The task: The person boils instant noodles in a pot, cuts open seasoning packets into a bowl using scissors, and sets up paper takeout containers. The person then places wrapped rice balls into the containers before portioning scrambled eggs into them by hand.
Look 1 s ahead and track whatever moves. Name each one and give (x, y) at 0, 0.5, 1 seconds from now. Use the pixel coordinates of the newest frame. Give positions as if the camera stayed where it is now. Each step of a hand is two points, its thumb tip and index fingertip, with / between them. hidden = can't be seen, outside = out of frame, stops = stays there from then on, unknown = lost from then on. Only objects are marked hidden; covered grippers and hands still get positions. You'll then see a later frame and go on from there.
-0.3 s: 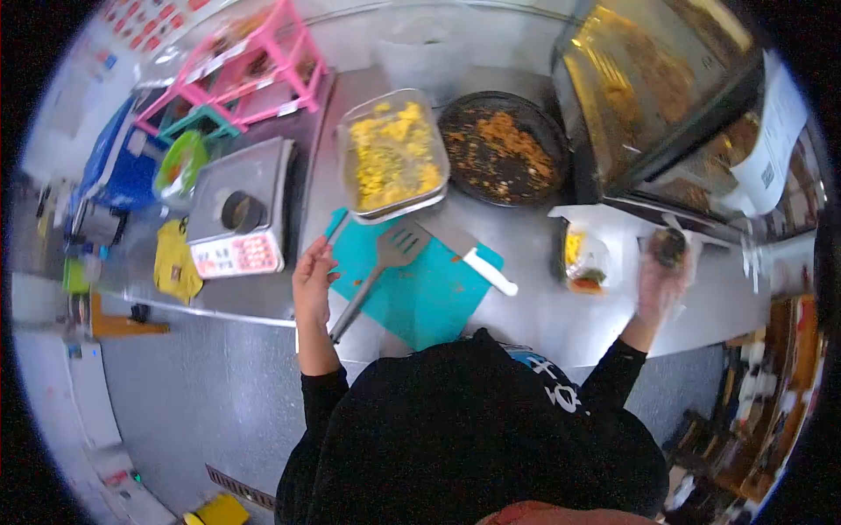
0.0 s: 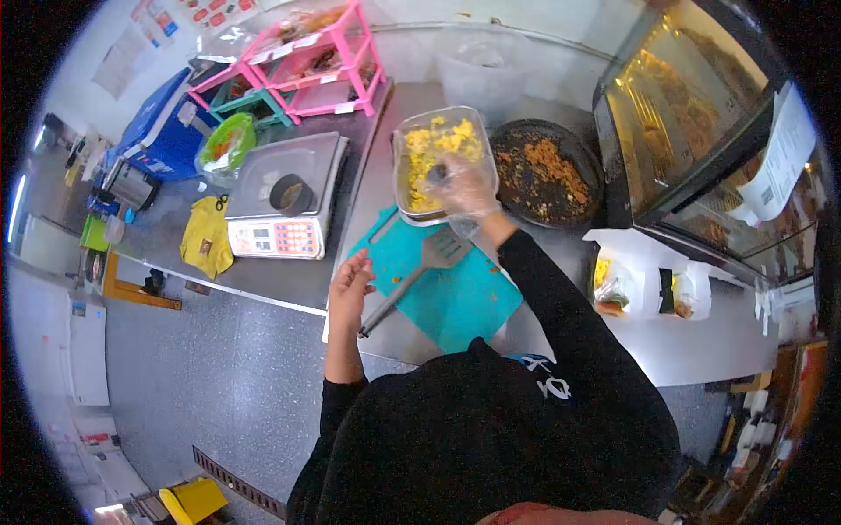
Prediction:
left hand: (365, 266)/(363, 251) (472, 230)/(448, 203) (527, 189)/(530, 193)
right hand: (430, 185)/(440, 162) (460, 175)/(507, 152) (523, 256)/(542, 220)

